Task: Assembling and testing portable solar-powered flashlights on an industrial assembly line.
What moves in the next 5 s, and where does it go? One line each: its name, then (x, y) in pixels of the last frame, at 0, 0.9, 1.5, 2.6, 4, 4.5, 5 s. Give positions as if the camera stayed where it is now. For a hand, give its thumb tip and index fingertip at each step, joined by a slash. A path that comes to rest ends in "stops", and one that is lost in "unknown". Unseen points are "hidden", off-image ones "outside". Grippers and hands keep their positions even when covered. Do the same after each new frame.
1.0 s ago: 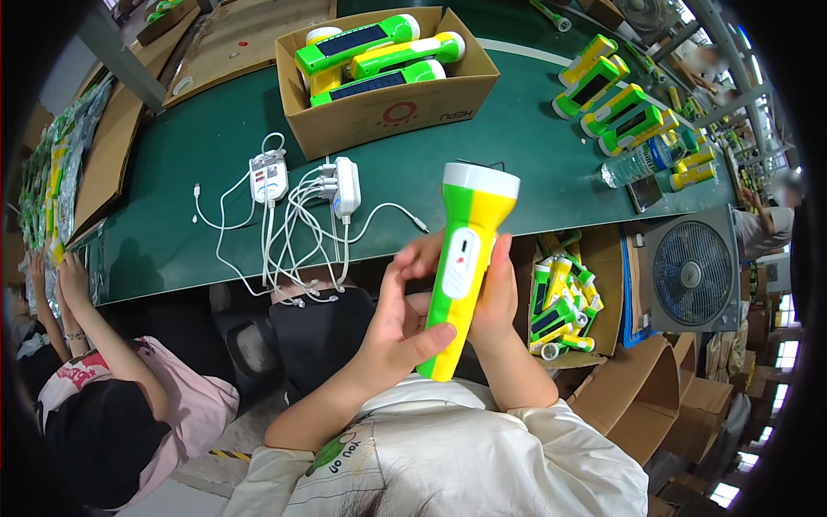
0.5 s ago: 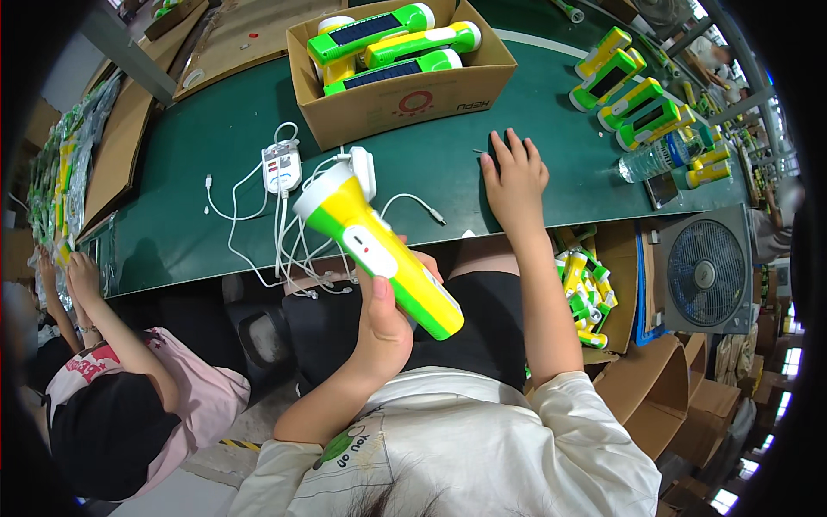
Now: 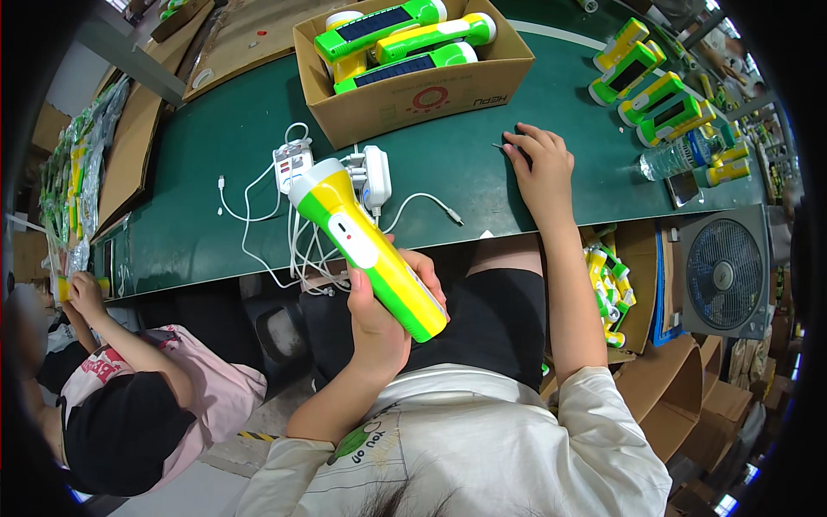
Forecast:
green and yellow flashlight: (367, 252) (377, 411) (424, 405) (403, 353) (357, 370) (368, 373) (396, 366)
thin metal key tool: (504, 149) (483, 362) (501, 339) (434, 323) (392, 313) (408, 312) (423, 317)
left hand: (346, 263)/(399, 236) (451, 382)/(397, 392) (405, 381)/(427, 358) (448, 295)/(438, 291) (302, 270)/(384, 301) (396, 342)/(386, 289) (434, 353)/(413, 271)
right hand: (513, 149)/(515, 135) (493, 344)/(499, 351) (495, 336)/(502, 335) (471, 331)/(473, 294) (428, 312)/(438, 280) (461, 273)/(449, 295) (490, 270)/(503, 327)

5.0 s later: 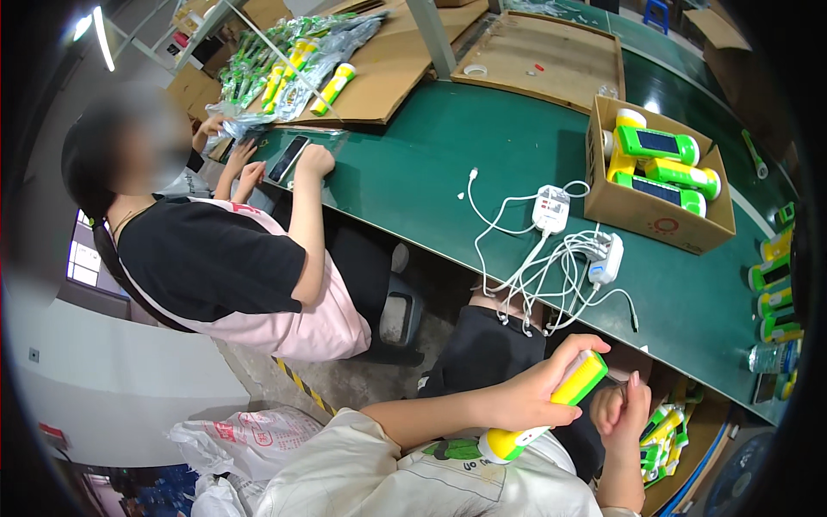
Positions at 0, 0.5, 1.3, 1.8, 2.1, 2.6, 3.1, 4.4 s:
green and yellow flashlight: (545, 407) (553, 395) (586, 335) (539, 330) (547, 317) (589, 331) (653, 431) (539, 463)
thin metal key tool: (607, 379) (616, 383) (594, 396) (576, 405) (585, 396) (667, 298) stops
left hand: (578, 412)/(605, 344) (590, 404)/(570, 366) (579, 362)/(593, 287) (539, 368)/(537, 285) (527, 331)/(534, 271) (590, 384)/(588, 280) (632, 442)/(651, 407) (593, 395)/(596, 395)
right hand: (641, 373)/(619, 421) (647, 388)/(620, 405) (589, 433)/(590, 410) (599, 423)/(596, 399) (601, 411)/(590, 393) (665, 307)/(676, 287) (698, 414)/(708, 372) (546, 476)/(543, 479)

